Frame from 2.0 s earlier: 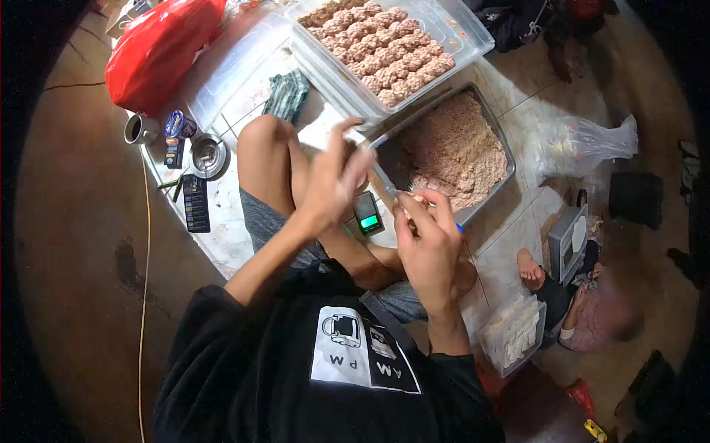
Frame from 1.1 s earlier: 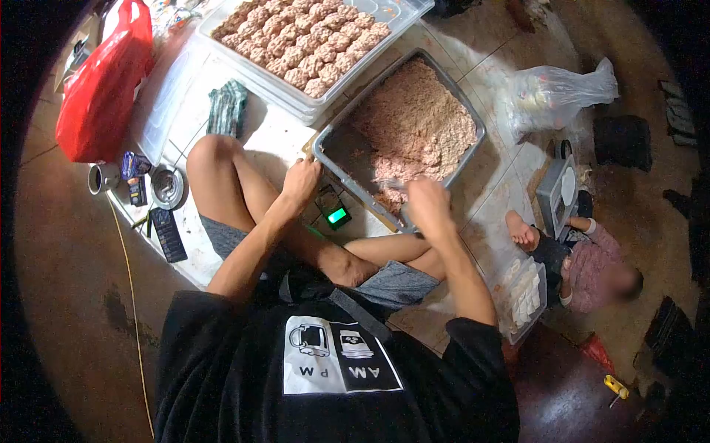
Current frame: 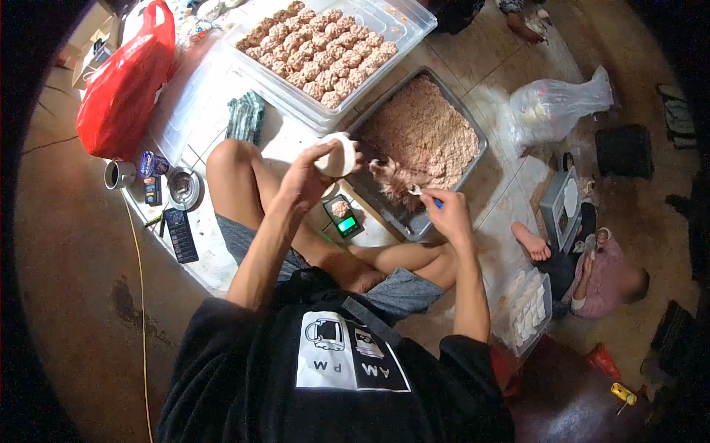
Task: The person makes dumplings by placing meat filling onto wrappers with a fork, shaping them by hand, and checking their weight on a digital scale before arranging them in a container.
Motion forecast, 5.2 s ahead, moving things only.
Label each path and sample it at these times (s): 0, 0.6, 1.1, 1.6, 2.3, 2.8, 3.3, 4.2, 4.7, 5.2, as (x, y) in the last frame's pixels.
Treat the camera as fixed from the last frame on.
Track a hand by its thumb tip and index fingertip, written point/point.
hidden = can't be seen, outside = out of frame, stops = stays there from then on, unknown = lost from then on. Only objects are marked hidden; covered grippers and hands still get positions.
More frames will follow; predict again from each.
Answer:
blue-handled fork: (429, 198) (433, 202) (434, 216) (408, 214) (391, 208) (447, 210) (426, 222) (463, 246) (423, 256) (431, 225)
open-topped meat dumpling: (336, 156) (343, 162) (397, 185) (377, 183) (362, 197) (393, 214) (394, 214) (382, 212) (381, 208) (391, 195)
left hand: (330, 142)/(345, 138) (336, 144)/(352, 142) (374, 147)/(415, 171) (347, 146)/(393, 169) (335, 153)/(375, 183) (394, 190)/(392, 190) (401, 219)/(396, 195) (416, 230)/(392, 207) (423, 237)/(396, 211) (388, 212)/(380, 195)
right hand: (425, 195)/(425, 190) (430, 199)/(430, 192) (428, 211)/(426, 197) (416, 223)/(414, 213) (397, 217)/(395, 205) (427, 201)/(427, 215) (436, 224)/(435, 213) (453, 243)/(453, 244) (429, 258)/(427, 256) (438, 238)/(444, 242)

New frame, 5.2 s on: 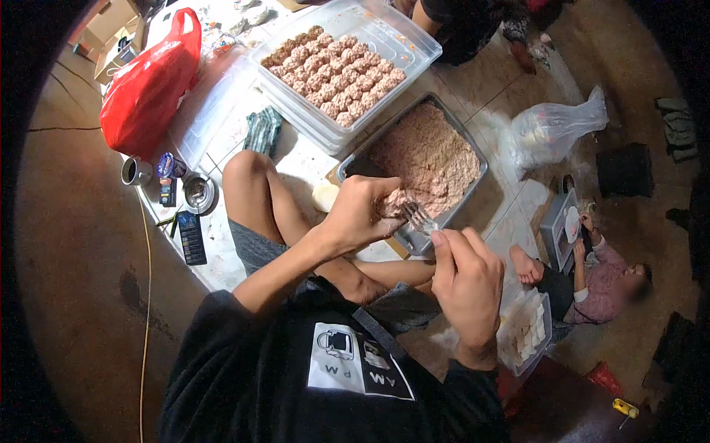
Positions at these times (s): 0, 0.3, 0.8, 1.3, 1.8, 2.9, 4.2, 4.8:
blue-handled fork: (430, 228) (409, 233) (469, 223) (417, 217) stops
open-topped meat dumpling: (396, 204) (390, 202) (333, 171) (300, 170) (288, 191) (320, 152) (346, 228) (370, 37)
left hand: (392, 219)/(386, 203) (402, 190)/(407, 170) (379, 178)/(355, 165) (342, 166)/(321, 149) (325, 171)/(297, 178) (330, 130)/(304, 142) (325, 189)/(325, 185) (304, 158)/(311, 154)
right hand: (436, 239)/(442, 244) (416, 239)/(416, 240) (471, 226)/(465, 231) (344, 235)/(338, 220) (405, 105)/(411, 88) (344, 46)/(344, 36) (363, 245)/(364, 231) (343, 40)/(363, 33)

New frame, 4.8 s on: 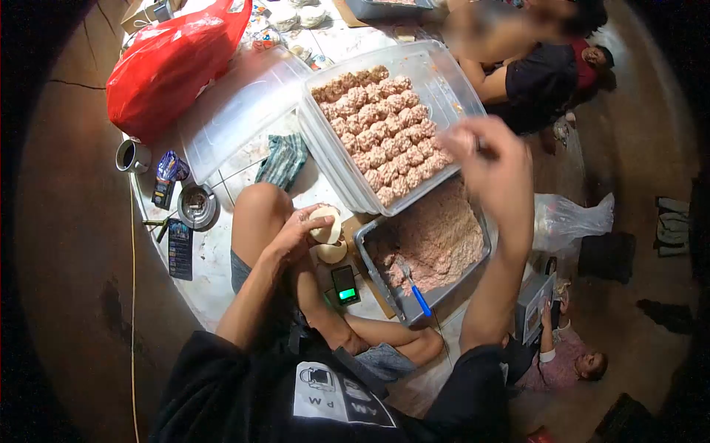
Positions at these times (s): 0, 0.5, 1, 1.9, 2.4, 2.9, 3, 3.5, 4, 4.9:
blue-handled fork: (414, 288) (414, 288) (406, 276) (414, 288) (406, 295) (395, 295) (402, 296) (455, 318) (420, 324) (431, 339)
open-topped meat dumpling: (464, 142) (403, 67) hidden hidden hidden hidden hidden hidden hidden hidden
open-topped meat dumpling: (325, 225) (328, 218) (354, 260) (401, 267) (382, 267) (380, 270) (374, 263) (416, 327) (416, 307) (419, 312)
left hand: (330, 219)/(336, 213) (334, 212)/(340, 209) (358, 245)/(363, 249) (394, 234)/(414, 255) (364, 232)/(390, 253) (360, 235)/(391, 253) (355, 232)/(386, 249) (407, 294)/(412, 302) (421, 318)/(422, 298) (426, 330)/(422, 314)
right hand: (440, 140)/(459, 135) (398, 46)/(397, 64) (406, 286)/(407, 288) (419, 297)/(418, 282) (414, 315)/(414, 299) (402, 310)/(402, 293) (408, 314)/(409, 297) (437, 317)/(433, 320) (417, 325)/(414, 314) (436, 349)/(436, 340)

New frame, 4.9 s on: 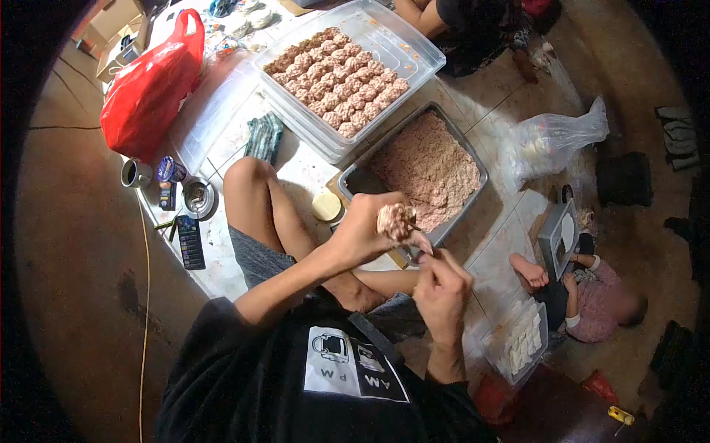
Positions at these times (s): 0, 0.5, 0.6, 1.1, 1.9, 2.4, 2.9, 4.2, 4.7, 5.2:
blue-handled fork: (424, 256) (454, 249) (424, 268) (439, 242) (420, 243) (414, 253) (505, 245) (420, 240) (419, 253) (424, 207)
open-topped meat dumpling: (396, 221) (393, 217) (388, 212) (401, 217) (393, 217) (394, 232) (361, 196) (390, 232) (389, 226) (393, 205)
left hand: (410, 240)/(401, 223) (422, 241)/(400, 219) (425, 241)/(400, 221) (403, 223)/(386, 211) (395, 236)/(391, 215) (401, 235)/(396, 221) (386, 202)/(369, 188) (394, 244)/(387, 227) (395, 234)/(386, 215) (414, 218)/(398, 215)
right hand: (430, 263)/(428, 253) (447, 265)/(446, 258) (428, 272)/(426, 268) (444, 246)/(444, 246) (430, 250)/(432, 252) (427, 261)/(428, 263) (504, 251)/(502, 251) (429, 246)/(429, 235) (424, 258)/(422, 245) (419, 206)/(418, 202)

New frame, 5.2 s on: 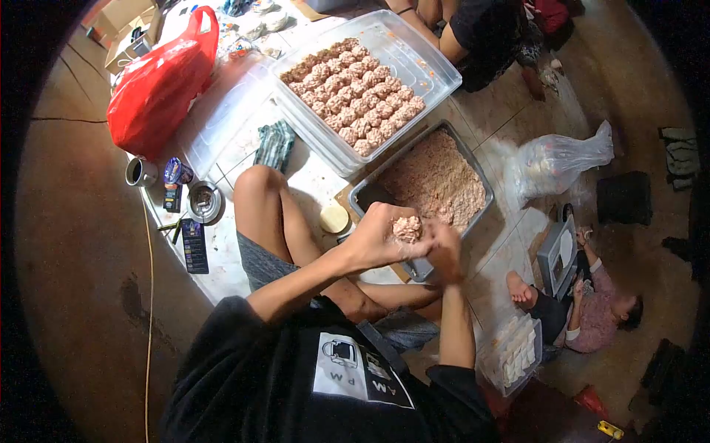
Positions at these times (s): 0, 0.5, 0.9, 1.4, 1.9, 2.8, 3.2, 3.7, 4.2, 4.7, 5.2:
blue-handled fork: (433, 227) (417, 233) (417, 233) (411, 229) (397, 230) (391, 229) (421, 240) (419, 251) (435, 250) (424, 246) (453, 242)
open-topped meat dumpling: (407, 229) (405, 231) (351, 246) (356, 249) (356, 249) (356, 249) (356, 249) (356, 249) hidden hidden hidden
open-topped meat dumpling: hidden hidden hidden hidden hidden (326, 190) (376, 210) (350, 212) (385, 217) (381, 222) (382, 228)
left hand: (427, 242)/(412, 239) (420, 259)/(412, 190) (335, 223)/(333, 214) (338, 223)/(334, 218) (337, 217)/(335, 215) (318, 172)/(334, 176) (392, 207)/(387, 206) (343, 189)/(360, 200) (359, 184)/(396, 203) (352, 183)/(395, 210) (372, 190)/(397, 198)
right hand: (427, 226)/(427, 221) (400, 246)/(411, 216) (356, 255)/(353, 248) (410, 226)/(411, 228) (385, 226)/(383, 222) (389, 227)/(385, 229) (422, 241)/(422, 238) (423, 254)/(422, 251) (435, 255)/(434, 250) (421, 250)/(420, 242) (422, 233)/(427, 227)

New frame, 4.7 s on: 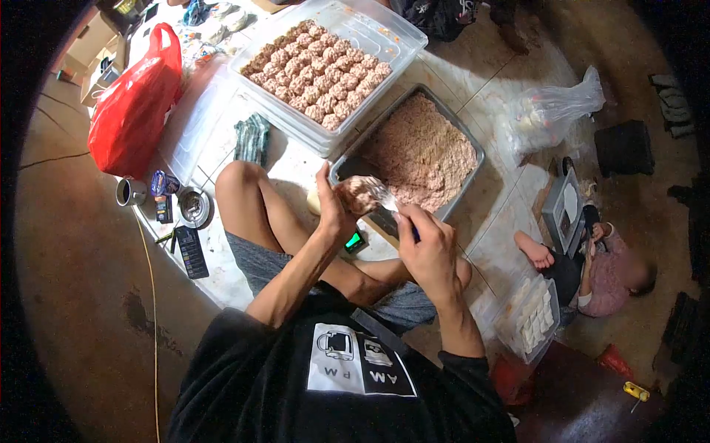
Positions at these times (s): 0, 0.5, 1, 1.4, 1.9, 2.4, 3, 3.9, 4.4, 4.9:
blue-handled fork: (398, 209) (435, 201) (453, 200) (423, 229) (429, 234) (444, 244) (425, 246) (411, 225) (431, 212) (409, 234)
open-topped meat dumpling: (361, 194) (363, 200) (384, 199) (391, 215) (378, 201) (372, 215) (382, 206) (380, 201) (364, 193) (388, 208)
left hand: (324, 159)/(374, 180) (342, 161)/(375, 168) (396, 216)/(395, 188) (405, 228)/(395, 203) (412, 229)/(385, 193) (410, 235)/(385, 214) (412, 237)/(393, 214) (385, 219)/(382, 188) (396, 213)/(380, 198) (388, 221)/(380, 203)
right hand: (403, 216)/(401, 208) (402, 198)/(407, 191) (450, 202)/(451, 197) (426, 230)/(422, 219) (434, 245)/(435, 238) (439, 250)/(440, 250) (430, 248)/(430, 247) (416, 225)/(420, 231) (440, 214)/(444, 219) (418, 238)/(424, 244)

